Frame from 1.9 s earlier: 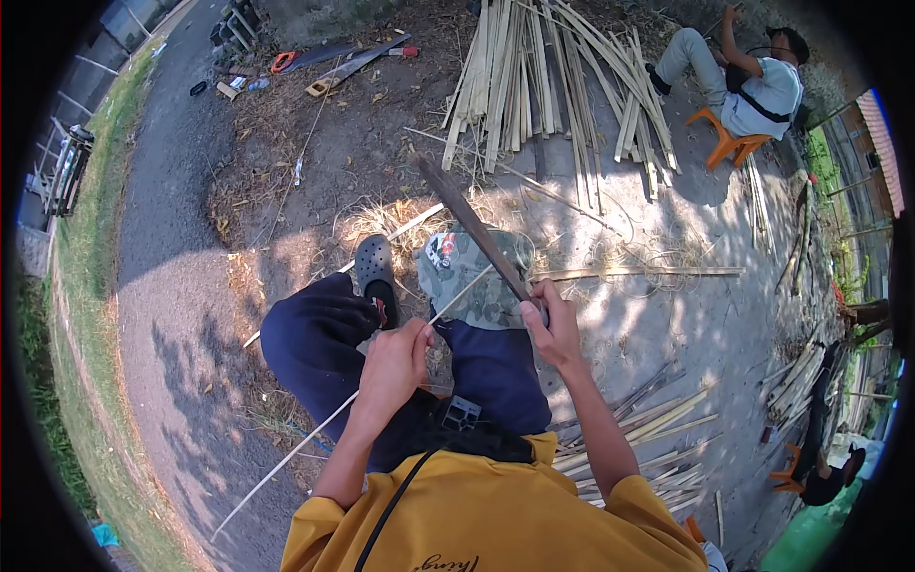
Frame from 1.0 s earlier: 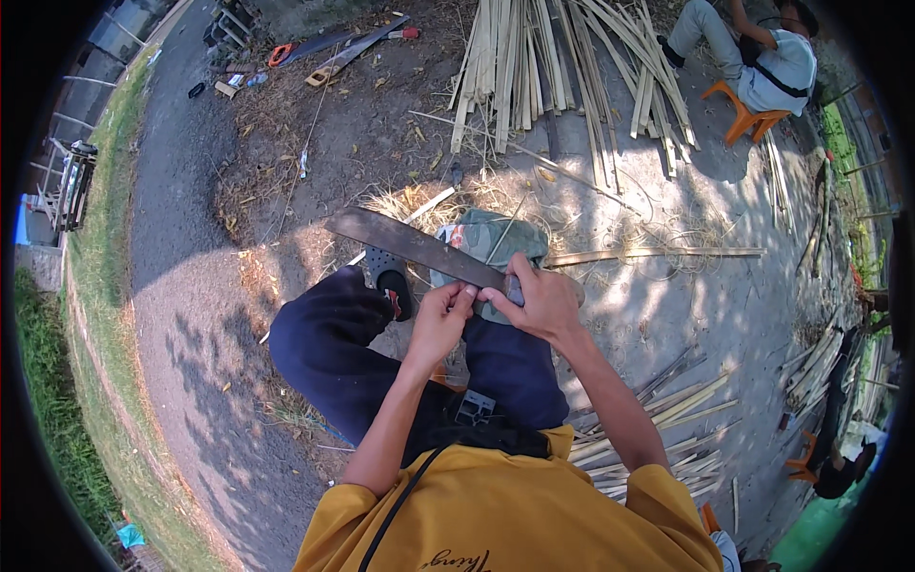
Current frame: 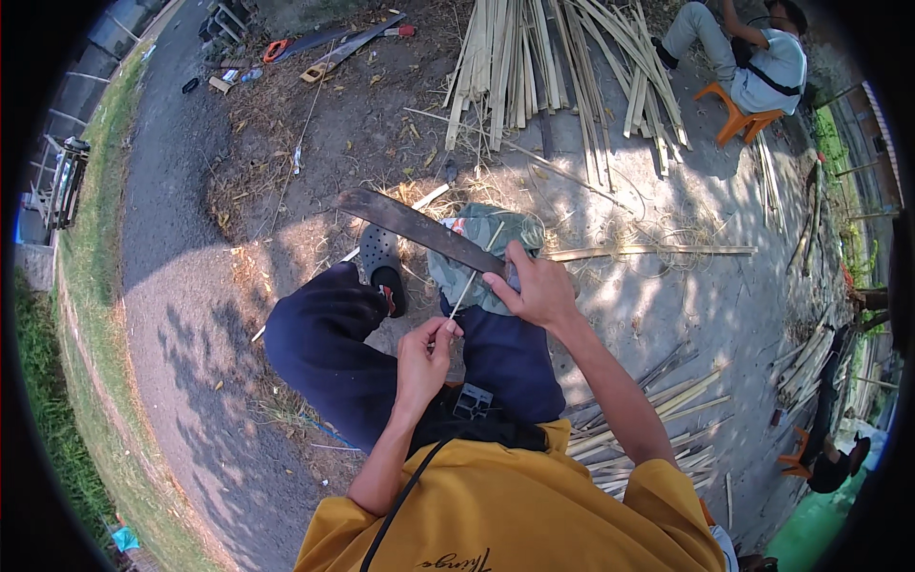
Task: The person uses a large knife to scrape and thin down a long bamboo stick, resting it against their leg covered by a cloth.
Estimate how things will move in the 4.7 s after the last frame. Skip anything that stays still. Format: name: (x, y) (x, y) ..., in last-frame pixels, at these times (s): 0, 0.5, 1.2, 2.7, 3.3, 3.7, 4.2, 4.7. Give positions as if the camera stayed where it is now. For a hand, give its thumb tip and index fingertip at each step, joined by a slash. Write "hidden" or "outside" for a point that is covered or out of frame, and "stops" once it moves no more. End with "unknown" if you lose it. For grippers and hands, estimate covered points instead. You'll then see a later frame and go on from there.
large machete knife: (435, 236) (437, 232) (462, 218) (563, 308) (561, 325) stops
long thin bamboo strip: (439, 335) (428, 361) (396, 379) (403, 376) (387, 387) (386, 384) (380, 365) (364, 373)
left hand: (451, 320)/(457, 328) (442, 338)/(447, 345) (406, 358)/(412, 364) (440, 346)/(442, 352) (434, 353)/(435, 356) (426, 354)/(429, 357) (419, 340)/(418, 338) (447, 334)/(443, 324)
right hand: (487, 274)/(511, 257) (489, 271)/(513, 257) (507, 272)/(527, 262) (559, 322)/(571, 317) (529, 283)/(527, 278) (565, 244)/(561, 249) (638, 244)/(646, 220) (552, 283)/(553, 268)

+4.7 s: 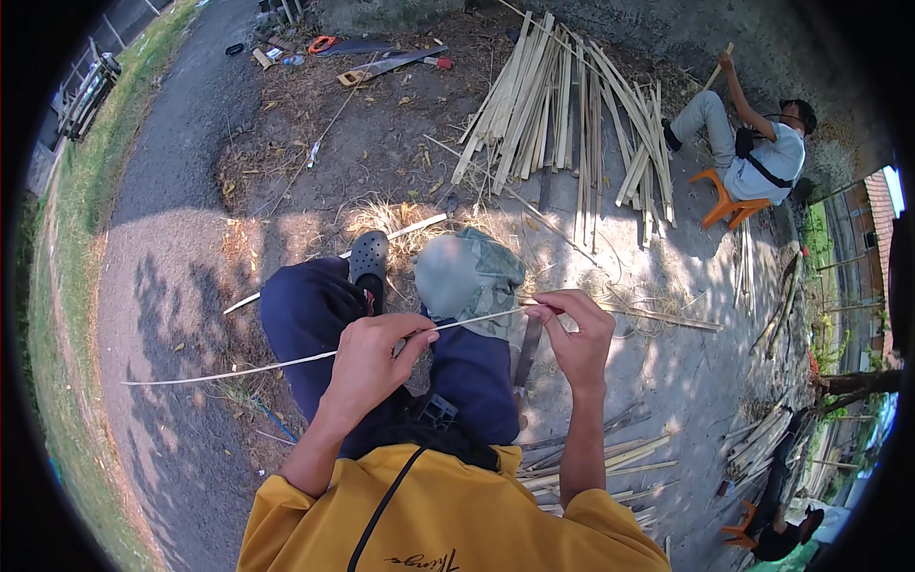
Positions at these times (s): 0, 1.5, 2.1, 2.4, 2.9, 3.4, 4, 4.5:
long thin bamboo strip: (346, 352) (342, 197) (420, 175) (482, 108) (436, 187) (444, 257) (462, 160) (469, 107)
left hand: (431, 332)/(429, 322) (398, 259)/(394, 200) (306, 261)/(294, 226) (317, 232)/(288, 193) (291, 246)/(262, 193) (236, 234)/(214, 214) (242, 241)/(228, 246) (249, 233)/(237, 247)
right hand: (531, 308)/(534, 294) (578, 295)/(574, 287) (630, 284)/(629, 277) (641, 284)/(642, 279) (659, 293)/(660, 291) (680, 303)/(681, 302) (661, 285)/(706, 260) (640, 293)/(686, 257)

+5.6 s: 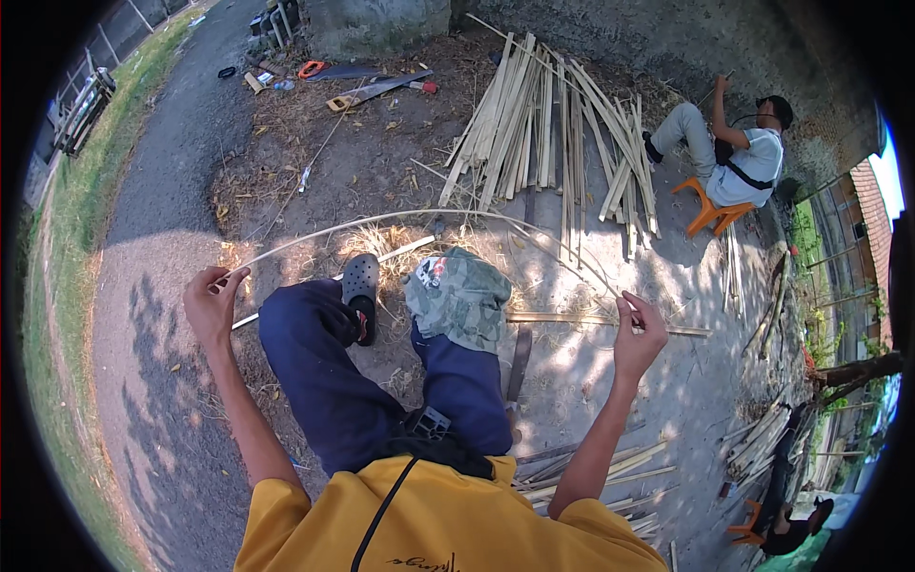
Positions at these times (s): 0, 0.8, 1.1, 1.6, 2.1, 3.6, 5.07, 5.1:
large machete knife: (516, 373) (516, 373) (516, 373) (516, 373) (516, 373) (515, 379) (624, 359) (629, 353)
long thin bamboo strip: (433, 212) (389, 160) (359, 192) (376, 188) (411, 178) (538, 231) (581, 214) (584, 218)
left hand: (241, 269)/(226, 274) (398, 274)/(409, 258) (408, 273)/(440, 283) (413, 282)/(429, 299) (437, 302)/(440, 308) (424, 341)/(432, 335) (451, 352)/(457, 344) (453, 354)/(459, 345)
right hand: (622, 295)/(627, 292) (505, 321)/(490, 320) (464, 352)/(449, 348) (453, 372)/(434, 363) (447, 368)/(424, 373) (498, 405)/(517, 402) (598, 394)/(588, 399) (600, 391)/(590, 395)

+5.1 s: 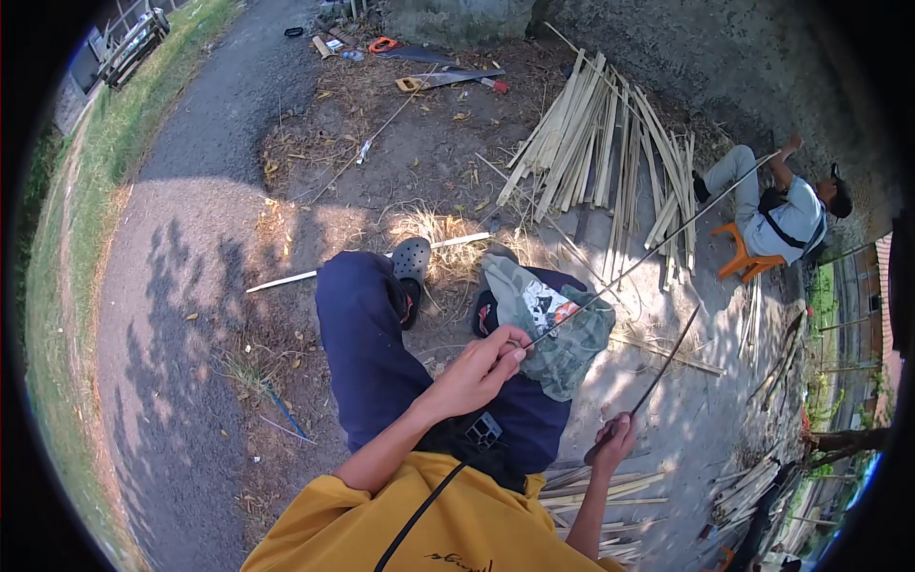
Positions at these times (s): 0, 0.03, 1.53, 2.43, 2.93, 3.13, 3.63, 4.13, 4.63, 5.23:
large machete knife: (653, 383) (660, 379) (508, 307) (509, 302) (513, 299) (507, 299) (506, 294) (507, 288) (500, 295) (497, 292)
long thin bamboo strip: (663, 240) (666, 245) (616, 265) (600, 262) (581, 278) (579, 281) (577, 286) (569, 292) (559, 302) (563, 302)
left hand: (520, 348)/(526, 341) (522, 350)/(528, 342) (514, 350)/(512, 358) (508, 346)/(507, 358) (509, 344)/(503, 363) (510, 343)/(503, 360) (502, 346)/(495, 365) (496, 350)/(488, 369) (489, 355)/(480, 375) (493, 358)/(485, 376)
right hand: (627, 412)/(616, 416) (630, 410)/(620, 412) (531, 360)/(559, 350) (526, 351)/(553, 341) (528, 348)/(551, 342) (526, 348)/(550, 342) stops

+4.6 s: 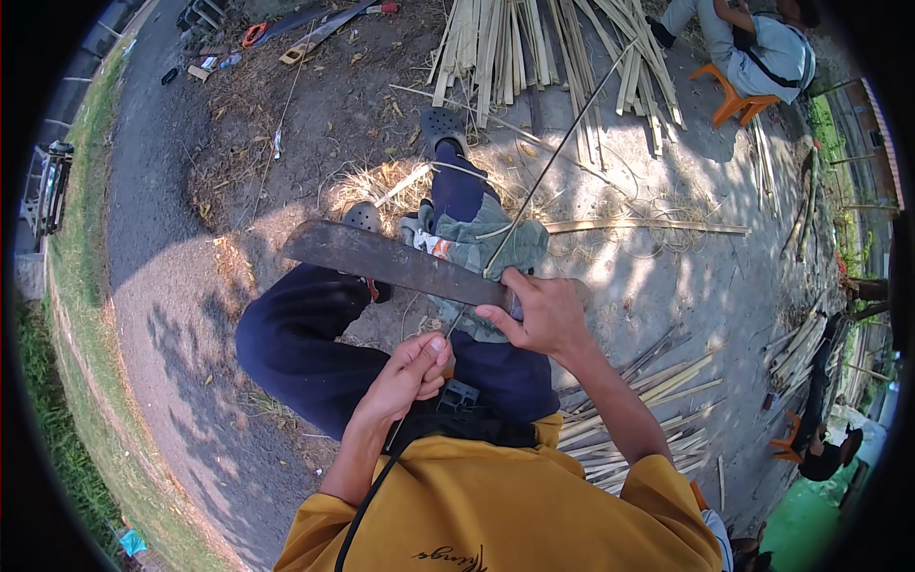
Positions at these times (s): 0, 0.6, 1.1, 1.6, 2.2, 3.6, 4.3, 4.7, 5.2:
large machete knife: (417, 270) (412, 268) (414, 269) (418, 258) (429, 250) (423, 266) (429, 272) (425, 265) (421, 272)
long thin bamboo strip: (508, 236) (514, 234) (513, 225) (508, 240) (520, 232) (518, 228) (526, 222) (518, 234) (521, 229)
left hand: (445, 332)/(443, 357) (451, 331)/(450, 355) (453, 322)/(451, 347) (443, 334)/(441, 359) (443, 341)/(435, 337) (451, 330)/(448, 338) stops

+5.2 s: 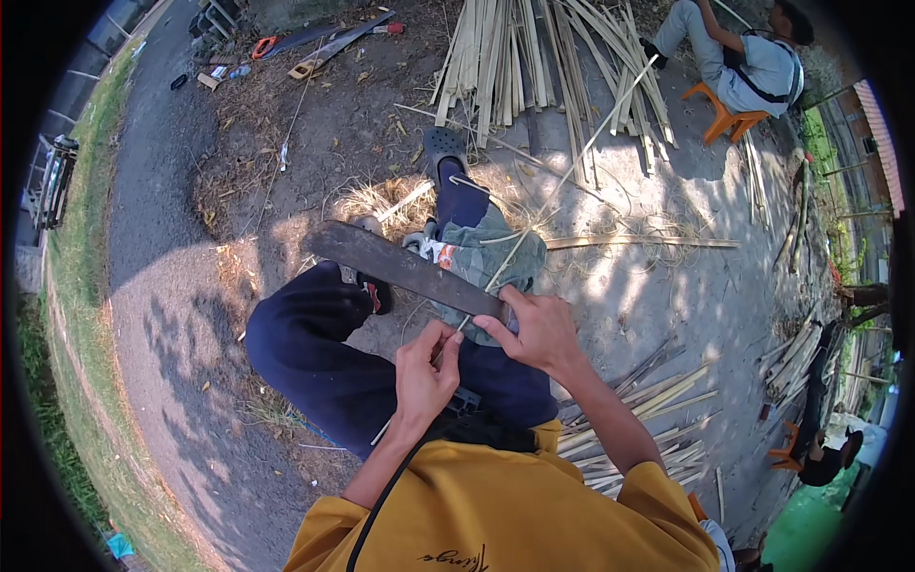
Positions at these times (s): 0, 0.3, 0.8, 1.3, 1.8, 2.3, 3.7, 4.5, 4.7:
large machete knife: (426, 279) (430, 266) (423, 278) (428, 275) (426, 278) (424, 280) (418, 280) (420, 280) (428, 258)
long thin bamboo strip: (520, 240) (519, 243) (507, 249) (517, 255) (519, 231) (516, 239) (501, 253) (497, 265) (497, 268)
left hand: (452, 335)/(448, 342) (448, 339)/(445, 347) (444, 344)/(440, 350) (449, 345)/(441, 343) (470, 323)/(473, 346) (461, 330)/(458, 355) (440, 351)/(435, 372) (424, 379)/(420, 400) (428, 382)/(423, 403)

